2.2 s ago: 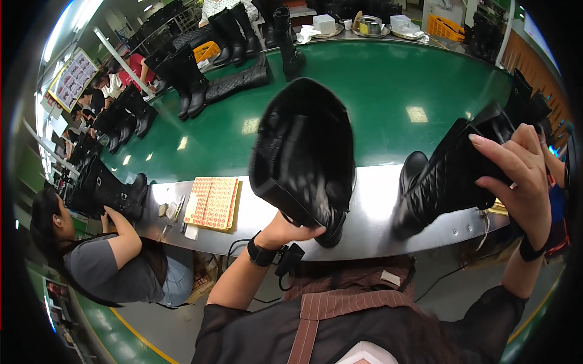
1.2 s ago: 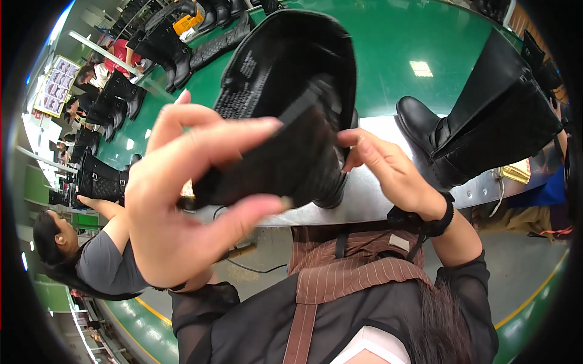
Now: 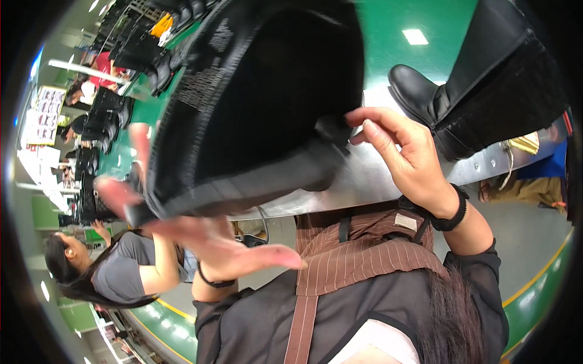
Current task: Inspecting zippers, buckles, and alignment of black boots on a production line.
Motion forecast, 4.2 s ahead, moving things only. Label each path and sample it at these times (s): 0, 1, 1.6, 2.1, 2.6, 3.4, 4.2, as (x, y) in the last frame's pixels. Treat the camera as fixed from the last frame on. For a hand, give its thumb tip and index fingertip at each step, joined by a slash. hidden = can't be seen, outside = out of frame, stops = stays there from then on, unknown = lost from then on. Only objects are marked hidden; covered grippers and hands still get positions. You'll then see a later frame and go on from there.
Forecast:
black quilted tall boot: (264, 114) (262, 113) (263, 111) (279, 97) (241, 108) (208, 125) (208, 125)
black quilted tall boot: (483, 91) (483, 91) (483, 91) (483, 91) (483, 91) (497, 106) (482, 90)
left hand: (300, 264)/(104, 209) (330, 179)/(321, 164) (335, 180)/(319, 159) (335, 177)/(325, 161) (316, 168)/(304, 157) (448, 111)/(425, 53) (426, 83)/(420, 55)
right hand: (367, 128)/(355, 119) (337, 153)/(344, 171) (317, 129)/(326, 164) (338, 79)/(324, 137) (323, 158)/(301, 131) (553, 180)/(558, 186) unknown

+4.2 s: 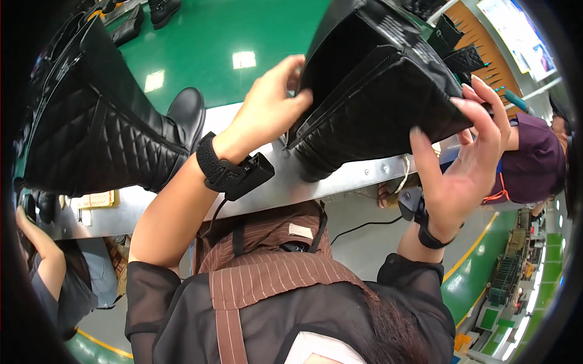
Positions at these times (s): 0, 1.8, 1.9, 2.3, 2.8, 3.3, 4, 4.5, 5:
black quilted tall boot: (373, 100) (363, 90) (365, 91) (370, 92) (372, 88) (373, 87) (362, 94) stops
left hand: (312, 93)/(313, 69) (300, 86)/(271, 93) (295, 88)/(275, 78) (317, 95)/(304, 29) (340, 97)/(312, 81) (350, 81)/(325, 119) (350, 32)/(356, 0) (340, 17)/(347, 19) (346, 15)/(356, 15)
right hand: (427, 137)/(463, 111) (299, 182)/(307, 148) (299, 183)/(307, 148) (298, 182)/(307, 153) (298, 183)/(307, 156) (298, 181)/(307, 152) (298, 180)/(307, 154) stops

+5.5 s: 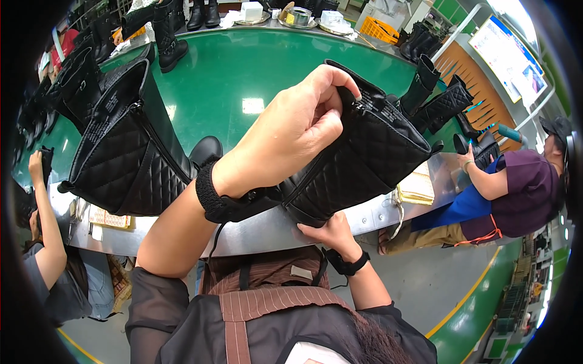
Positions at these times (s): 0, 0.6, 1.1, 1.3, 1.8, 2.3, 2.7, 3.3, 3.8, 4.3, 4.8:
black quilted tall boot: (132, 153) (132, 153) (132, 153) (134, 175) (147, 190) (162, 187) (162, 183) (309, 188) (251, 87) (206, 72) (215, 79)
black quilted tall boot: (360, 153) (356, 150) (341, 152) (325, 152) (315, 177) (319, 174) (320, 166) (346, 133) (314, 91) (273, 78) (279, 82)
left hand: (346, 108)/(349, 99) (311, 105)/(322, 63) (188, 255)/(170, 245) (195, 223)/(177, 196) (193, 201)/(207, 185) (197, 207)/(221, 192) (240, 197)/(238, 178) (207, 138)/(220, 120) (213, 140)/(237, 135) (190, 137)/(211, 127) (196, 139)/(209, 131)
right hand: (302, 226)/(311, 209) (298, 226)/(304, 207) (293, 227)/(298, 204) (273, 218)/(279, 199) (298, 211)/(275, 193) (302, 215)/(276, 199) (263, 202)/(273, 164) (254, 180)/(234, 174) (294, 138)/(273, 131) (300, 136)/(284, 132) (301, 136)/(288, 132)

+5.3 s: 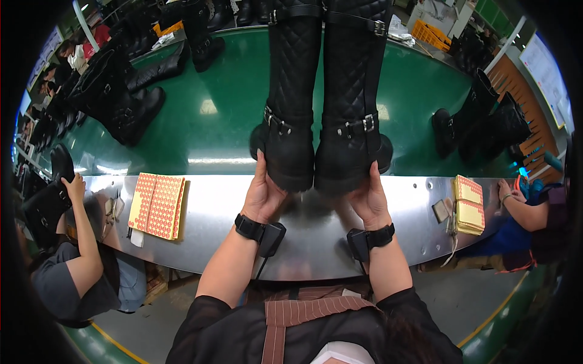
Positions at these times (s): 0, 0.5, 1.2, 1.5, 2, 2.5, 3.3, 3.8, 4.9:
black quilted tall boot: (291, 100) (396, 213) (423, 292) (439, 116) (406, 176) (349, 162) (359, 148) (251, 165) (293, 35)
black quilted tall boot: (351, 100) (369, 163) (384, 335) (438, 181) (362, 151) (308, 133) (327, 127) (212, 187) (260, 30)
left hand: (259, 150)/(281, 141) (291, 170)/(323, 175) (338, 224)/(360, 236) (278, 178)/(302, 178) (344, 252)/(349, 221) (331, 247)/(320, 195) (355, 218)/(331, 184) (277, 204)/(266, 197) (290, 60)/(274, 54)
right hand: (376, 161)/(356, 151) (415, 213)/(419, 170) (411, 270)/(405, 241) (421, 204)/(430, 183) (385, 236)/(415, 201) (336, 277)/(354, 230) (383, 242)/(390, 222) (384, 239)/(386, 229) (383, 239)/(387, 234)

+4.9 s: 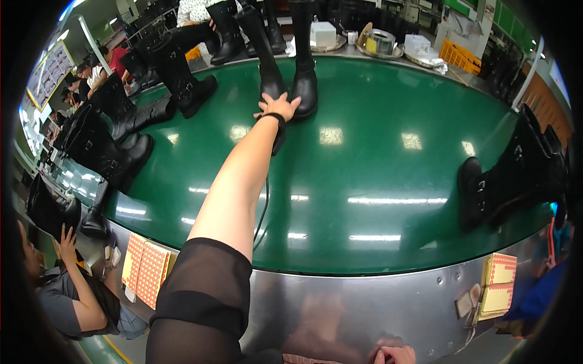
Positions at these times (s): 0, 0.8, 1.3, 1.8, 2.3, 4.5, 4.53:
black quilted tall boot: (305, 68) (299, 75) (303, 64) (292, 56) (301, 94) (285, 63) (285, 64)
black quilted tall boot: (266, 64) (240, 73) (261, 51) (260, 64) (271, 80) (239, 60) (239, 60)
left hand: (301, 101)/(284, 93) (237, 232)/(226, 219) (290, 91)/(280, 81) (300, 103)/(293, 87) (283, 155)/(287, 133) (284, 106)/(288, 95) (289, 111)/(291, 97)
right hand: (384, 348)/(389, 347) (376, 345)/(379, 346) (376, 348)/(379, 347) (368, 362)/(371, 357) (366, 360)/(371, 356) (384, 350)/(389, 346) (381, 349)/(385, 346)

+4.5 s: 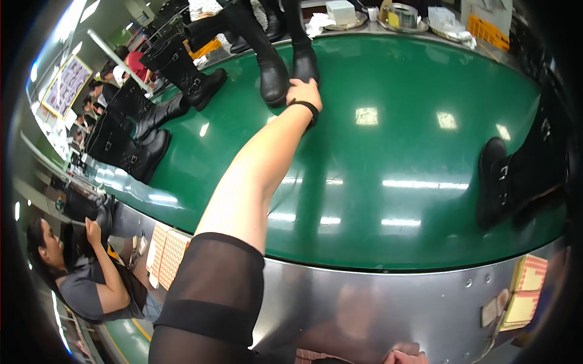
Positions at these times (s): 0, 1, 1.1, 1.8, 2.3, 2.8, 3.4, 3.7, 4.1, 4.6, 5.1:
black quilted tall boot: (302, 45) (202, 43) stops
black quilted tall boot: (517, 168) (517, 168) (517, 168) (517, 168) (526, 166) hidden (264, 263) outside outside hidden outside
black quilted tall boot: hidden hidden hidden hidden (564, 225) hidden hidden hidden (502, 311) (511, 304) (511, 304)
left hand: (312, 94)/(313, 80) (228, 296)/(229, 302) (239, 283)/(239, 291) (203, 284)/(207, 290) (220, 294)/(224, 299) (267, 363)/(264, 318) (280, 328)/(285, 307) outside/(133, 328) outside/(112, 352) unknown

